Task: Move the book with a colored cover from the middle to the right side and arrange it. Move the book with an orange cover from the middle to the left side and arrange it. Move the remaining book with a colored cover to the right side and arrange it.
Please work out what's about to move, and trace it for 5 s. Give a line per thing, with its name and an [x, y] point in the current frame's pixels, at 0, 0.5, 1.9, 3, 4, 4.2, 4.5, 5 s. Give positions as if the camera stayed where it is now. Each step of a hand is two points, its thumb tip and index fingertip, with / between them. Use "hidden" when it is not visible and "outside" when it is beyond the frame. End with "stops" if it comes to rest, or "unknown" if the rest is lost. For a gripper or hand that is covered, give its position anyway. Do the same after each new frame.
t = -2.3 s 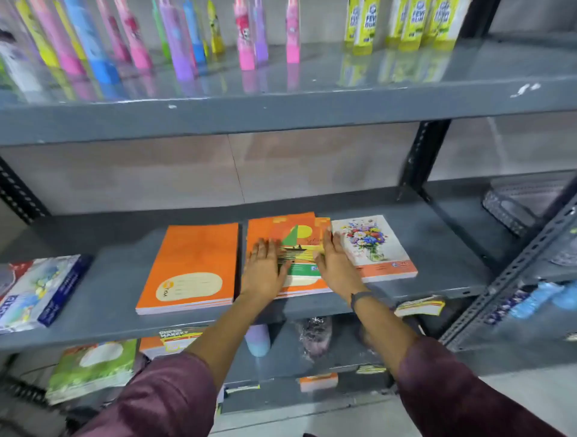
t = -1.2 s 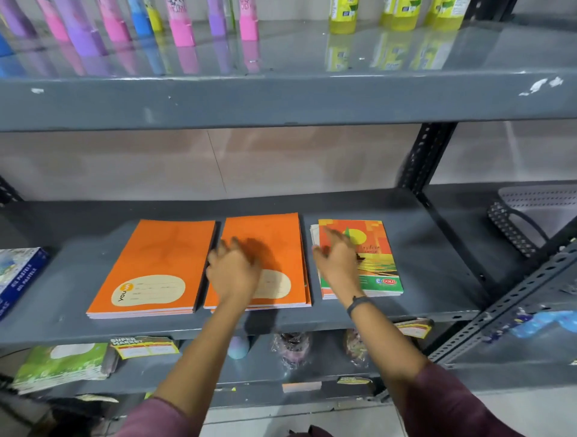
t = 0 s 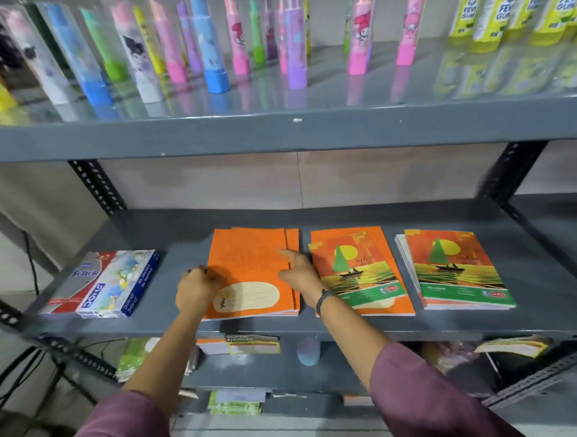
sailboat cover notebook: [355, 268] [350, 269] [467, 265] [467, 265] [467, 265] hidden hidden hidden
large orange notebook: [377, 245] [377, 245] [371, 267] [244, 269] stops
sailboat cover notebook: hidden hidden hidden [360, 272] [388, 250] [444, 255] [455, 264] [456, 267]
left hand: [215, 273]/[207, 271] [346, 271]/[337, 266] [336, 267]/[316, 265] [212, 265]/[202, 264] [370, 254]/[368, 250] [418, 253]/[417, 246] [398, 245]/[394, 251] [417, 216]/[445, 241]
right hand: [283, 271]/[282, 247] [362, 273]/[372, 253] [371, 276]/[381, 257] [298, 271]/[302, 252] [409, 229]/[414, 222] [460, 244]/[466, 236] [514, 222]/[501, 239] [505, 211]/[475, 235]

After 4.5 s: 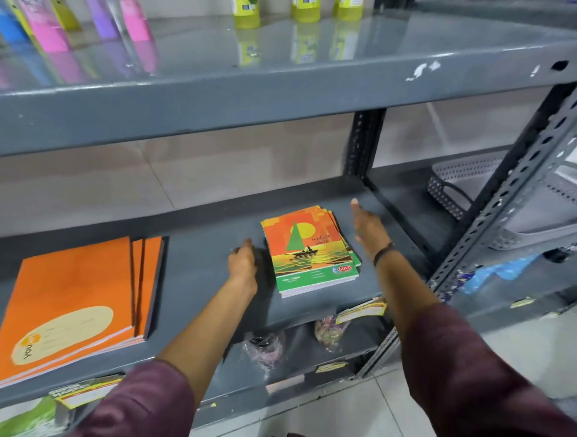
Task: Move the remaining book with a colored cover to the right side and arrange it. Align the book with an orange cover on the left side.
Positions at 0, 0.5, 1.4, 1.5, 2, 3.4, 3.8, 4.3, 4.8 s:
large orange notebook: [70, 304] [70, 304] [70, 304] [70, 304] [70, 304] [85, 299] [98, 294] [74, 300] [80, 295]
left hand: [252, 238]/[255, 244] [261, 206]/[292, 227] [309, 290]/[285, 253] [308, 287]/[285, 252] [308, 288]/[283, 253] [32, 292]/[44, 284] [40, 276]/[59, 280] [20, 327]/[49, 315] [39, 367]/[32, 305]
right hand: [348, 198]/[340, 216] [339, 190]/[331, 213] [337, 290]/[335, 228] [340, 286]/[333, 232] [341, 285]/[333, 226] [144, 241]/[154, 255] [143, 247]/[135, 270] [92, 294]/[146, 279] [124, 352]/[142, 284]

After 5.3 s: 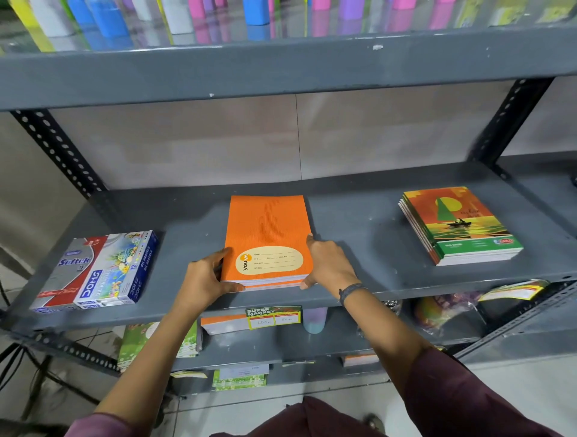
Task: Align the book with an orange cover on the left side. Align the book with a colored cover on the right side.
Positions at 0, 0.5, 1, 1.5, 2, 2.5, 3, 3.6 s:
large orange notebook: [268, 238] [266, 238] [268, 239] [287, 237] [317, 234] [325, 232] stops
sailboat cover notebook: [458, 223] [458, 223] [458, 223] [458, 223] [458, 223] [452, 222] [445, 221] [404, 222]
left hand: [242, 288]/[227, 249] [242, 290]/[226, 245] [229, 259]/[223, 254] [257, 264]/[255, 249] [284, 252]/[276, 246] [447, 249]/[421, 236] [437, 244]/[427, 238] [397, 246]/[380, 235]
right hand: [302, 288]/[310, 247] [305, 287]/[309, 229] [286, 277]/[308, 231] [323, 255]/[319, 247] [356, 243]/[358, 233] [480, 215]/[488, 210] [477, 223]/[464, 225] [437, 224]/[428, 223]

